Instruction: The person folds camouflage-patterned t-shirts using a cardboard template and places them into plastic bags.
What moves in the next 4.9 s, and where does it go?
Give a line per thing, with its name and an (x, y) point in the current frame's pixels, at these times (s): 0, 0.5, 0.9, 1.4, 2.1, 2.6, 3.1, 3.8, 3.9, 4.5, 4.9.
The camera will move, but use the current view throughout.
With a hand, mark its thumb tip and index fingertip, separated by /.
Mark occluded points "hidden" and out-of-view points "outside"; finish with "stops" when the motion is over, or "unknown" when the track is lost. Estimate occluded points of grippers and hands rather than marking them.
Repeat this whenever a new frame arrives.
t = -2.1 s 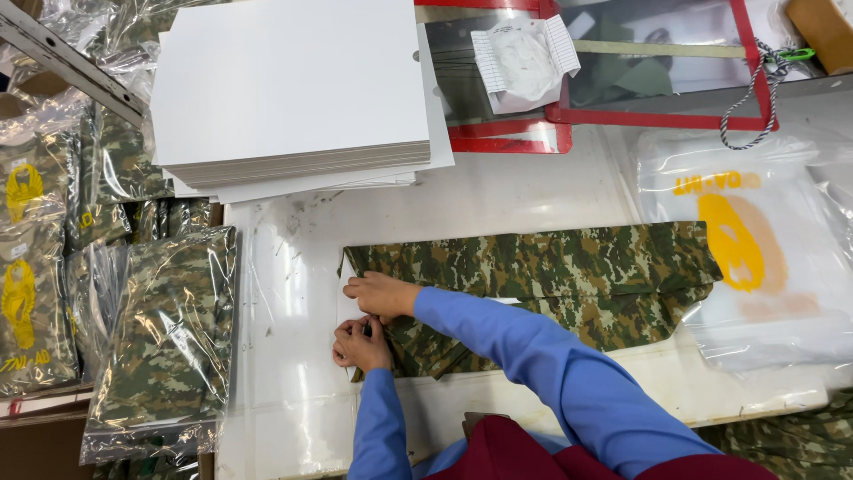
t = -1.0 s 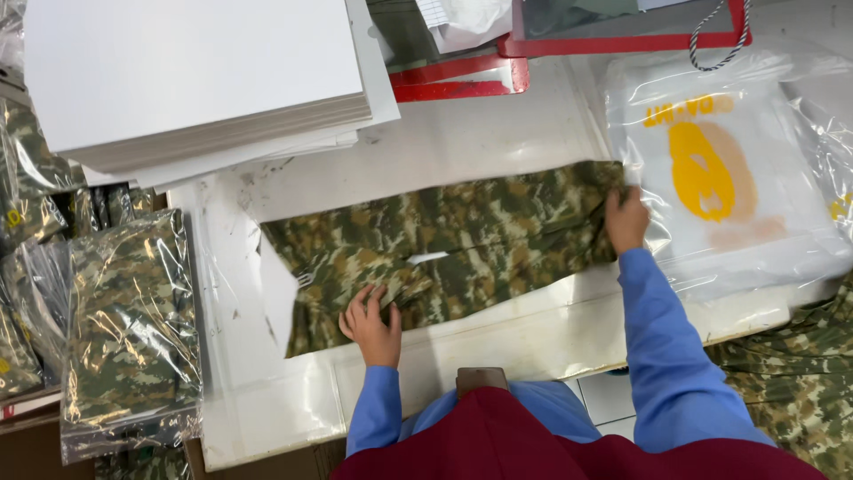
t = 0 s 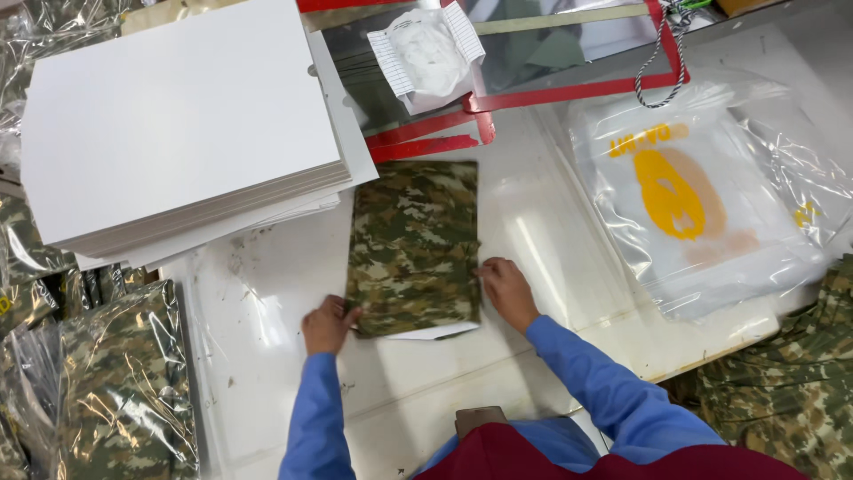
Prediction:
folded camouflage t-shirt: (414, 249) (428, 313) stops
clear plastic bag with yellow logo: (682, 197) (682, 197) (678, 200) (653, 189) (442, 281) (441, 287) (424, 277) (353, 243) (349, 236) (369, 215) (344, 259)
left hand: (365, 313)/(345, 308) (389, 413)/(383, 418) (397, 378)/(385, 367) (424, 360)/(413, 343) (425, 385)/(437, 380) (439, 373)/(436, 394) (367, 385)/(371, 367) (319, 343)/(272, 320) (325, 315)/(283, 306) (340, 283)/(319, 258) (379, 346)/(361, 316)
right hand: (482, 284)/(472, 276) (562, 304)/(556, 292) (643, 241)/(648, 243) (598, 194)/(596, 199) (441, 366)/(447, 365) (442, 355)/(439, 365) (459, 367)/(439, 359) (434, 262)/(439, 221) (426, 250)/(423, 221) (423, 207)/(419, 177) (440, 230)/(433, 213)

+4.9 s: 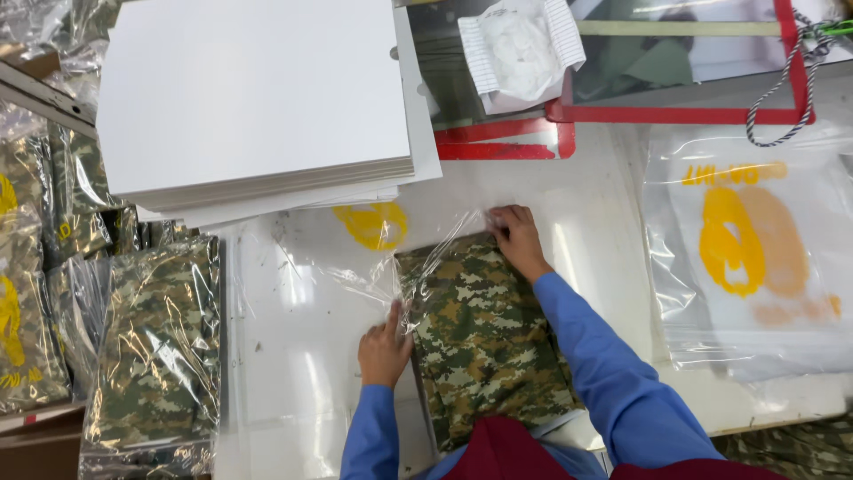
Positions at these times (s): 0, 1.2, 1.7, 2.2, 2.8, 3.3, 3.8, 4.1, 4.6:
folded camouflage t-shirt: (485, 340) (464, 363) (473, 364) (493, 372) outside hidden outside outside outside
clear plastic bag with yellow logo: (393, 247) (423, 240) (443, 284) (489, 371) outside hidden outside outside outside
left hand: (412, 338)/(399, 305) (490, 267)/(501, 255) (402, 337)/(397, 310) (449, 441)/(448, 415) outside outside (244, 409)/(205, 388) (230, 403)/(201, 376) (217, 406)/(224, 402)
right hand: (493, 232)/(490, 214) (498, 250)/(523, 209) (531, 306)/(525, 280) (580, 418)/(572, 395) (695, 455)/(690, 431) outside outside outside/(398, 469) outside/(503, 473)

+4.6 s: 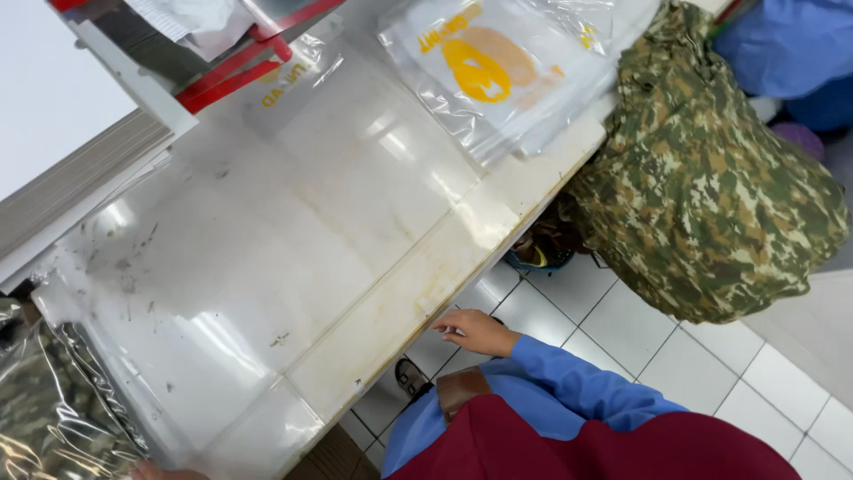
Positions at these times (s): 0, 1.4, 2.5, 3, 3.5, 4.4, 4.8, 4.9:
loose camouflage t-shirt: (720, 207) (799, 145) hidden (780, 168) (419, 307) (292, 273) (286, 271) (276, 261)
left hand: (145, 468)/(152, 461) (473, 300)/(464, 272) (494, 281)/(491, 250) (516, 233)/(526, 204) outside (310, 411)/(252, 431) (241, 307)/(215, 296) (213, 270)/(194, 258)
right hand: (443, 344)/(431, 336) (714, 153)/(705, 161) unknown

